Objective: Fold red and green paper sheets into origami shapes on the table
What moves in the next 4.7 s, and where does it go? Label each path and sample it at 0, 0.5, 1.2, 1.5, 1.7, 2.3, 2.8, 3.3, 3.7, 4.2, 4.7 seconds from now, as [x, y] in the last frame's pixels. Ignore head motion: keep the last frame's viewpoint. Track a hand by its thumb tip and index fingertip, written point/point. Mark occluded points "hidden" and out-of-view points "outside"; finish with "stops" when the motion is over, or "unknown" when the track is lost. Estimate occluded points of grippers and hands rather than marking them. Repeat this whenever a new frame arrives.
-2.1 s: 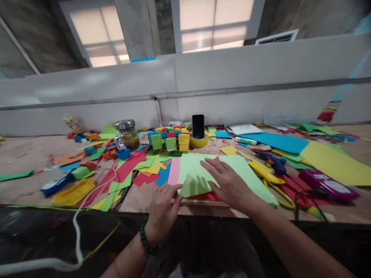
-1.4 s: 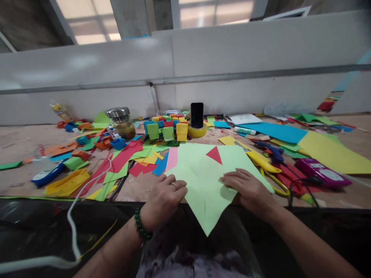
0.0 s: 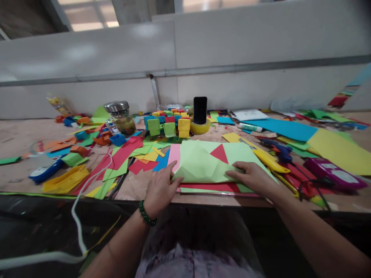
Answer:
light green origami sheet: [202, 168] [205, 166] [205, 168] [207, 169] [208, 170] [207, 169] [206, 169] [213, 168] [210, 171] [207, 172] [216, 169]
left hand: [181, 176]/[177, 162] [178, 169]/[179, 154] [215, 206]/[194, 170] [224, 224]/[209, 181] [205, 217]/[194, 180] [196, 184]/[186, 170] [200, 182]/[187, 163] [194, 168]/[200, 155] [196, 170]/[205, 166] [197, 171]/[206, 167] [197, 167]/[205, 156]
right hand: [226, 171]/[235, 177] [237, 173]/[234, 162] [229, 181]/[219, 173] [214, 194]/[209, 181] [234, 197]/[232, 182] [221, 181]/[227, 166] [218, 173]/[223, 163] [212, 148]/[216, 141] [197, 115]/[211, 112] [193, 116]/[207, 112] [201, 113]/[206, 112]

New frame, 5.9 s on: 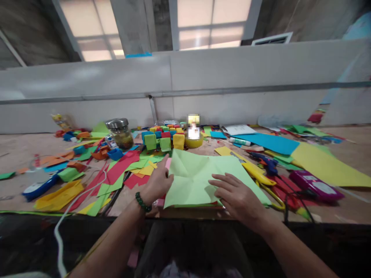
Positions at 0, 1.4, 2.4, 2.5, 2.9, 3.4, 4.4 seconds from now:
left hand: [171, 176]/[169, 156] [178, 199]/[190, 197] [174, 187]/[174, 177] [173, 187]/[174, 179] [172, 190]/[177, 183] [172, 194]/[176, 184] [175, 192]/[178, 191]
right hand: [222, 192]/[215, 198] [230, 197]/[213, 194] [224, 183]/[222, 178] [223, 183]/[222, 178] [225, 183]/[224, 178] [225, 183]/[224, 179] [225, 184]/[223, 183]

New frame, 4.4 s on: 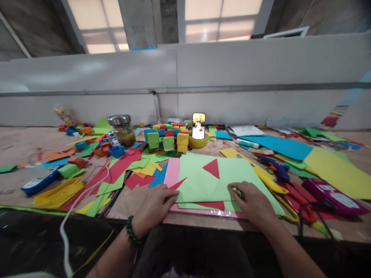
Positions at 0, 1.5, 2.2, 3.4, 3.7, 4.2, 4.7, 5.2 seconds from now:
light green origami sheet: [203, 186] [216, 186] [205, 181] [207, 186] [199, 205] [221, 219] [201, 207] [197, 196]
red paper strip: [212, 168] [200, 204] [200, 202] [218, 166] stops
left hand: [177, 196]/[181, 195] [184, 186]/[177, 194] [170, 177]/[175, 189] [164, 182]/[170, 195] [178, 184]/[195, 200] [201, 209]/[213, 207] [185, 184]/[186, 190] [171, 182]/[176, 170]
right hand: [232, 189]/[228, 188] [241, 199]/[256, 208] [232, 202]/[233, 204] [245, 203]/[250, 215] [238, 201]/[243, 210] [226, 180]/[226, 187] [217, 229]/[211, 216] [224, 218]/[214, 209]

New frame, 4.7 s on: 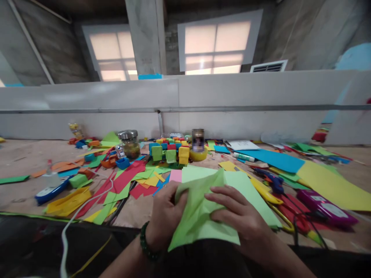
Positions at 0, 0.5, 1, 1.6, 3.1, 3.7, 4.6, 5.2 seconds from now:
light green origami sheet: [201, 210] [198, 205] [199, 193] [193, 189] [193, 190] [193, 189] stops
left hand: [186, 190]/[187, 196] [173, 191]/[178, 180] [187, 221]/[195, 213] [187, 230]/[190, 215] [187, 230]/[189, 215] [190, 232]/[191, 216] [202, 238]/[196, 218] [200, 244]/[195, 217]
right hand: [214, 228]/[209, 217] [222, 226]/[213, 217] [218, 228]/[204, 214] [217, 218]/[205, 216] [201, 198]/[207, 202] [201, 197]/[208, 202] [208, 219]/[203, 215] [232, 205]/[228, 205]

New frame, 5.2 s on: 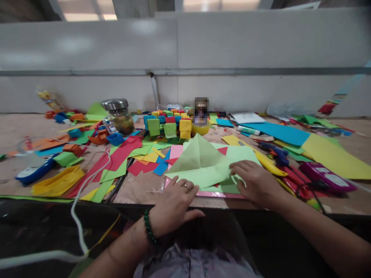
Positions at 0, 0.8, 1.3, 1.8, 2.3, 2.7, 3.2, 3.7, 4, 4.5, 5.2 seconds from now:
light green origami sheet: [201, 164] [203, 163] [203, 163] [201, 162] [200, 162] [200, 162] [201, 162] [200, 162] [203, 161] [208, 164] [208, 161]
left hand: [206, 215]/[200, 191] [207, 204]/[201, 176] [199, 206]/[194, 184] [198, 207]/[197, 187] [198, 207]/[195, 188] [198, 205]/[195, 187] [197, 205]/[196, 187] [199, 206]/[197, 187] [202, 208]/[198, 186] [206, 208]/[198, 191] [203, 186]/[197, 180]
right hand: [239, 179]/[234, 179] [208, 195]/[203, 193] [215, 185]/[215, 188] [208, 173]/[214, 177] [208, 172]/[214, 177] [209, 172]/[215, 177] [209, 172]/[215, 177] [211, 173]/[214, 170] [204, 191]/[198, 190] [235, 184]/[225, 184] [230, 177]/[226, 179]

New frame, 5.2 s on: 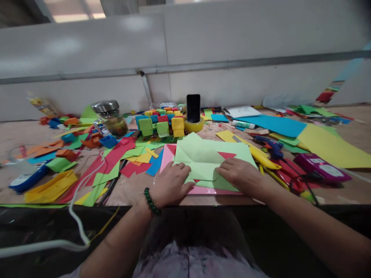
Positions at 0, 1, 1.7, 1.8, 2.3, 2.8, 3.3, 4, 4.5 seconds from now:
light green origami sheet: [200, 159] [200, 167] [194, 166] [193, 166] [192, 165] [193, 165] [193, 165] [195, 164] [202, 165]
left hand: [195, 184]/[189, 178] [195, 194]/[192, 180] [194, 210]/[192, 184] [194, 209]/[195, 184] [195, 211]/[193, 184] [195, 211]/[193, 187] [202, 214]/[195, 189] [205, 212]/[198, 189] [196, 195]/[186, 192]
right hand: [222, 173]/[219, 175] [210, 190]/[211, 193] [201, 170]/[210, 173] [201, 170]/[210, 173] [201, 170]/[210, 173] [201, 170]/[210, 174] [201, 170]/[210, 173] [208, 189]/[203, 182] [229, 176]/[227, 172]

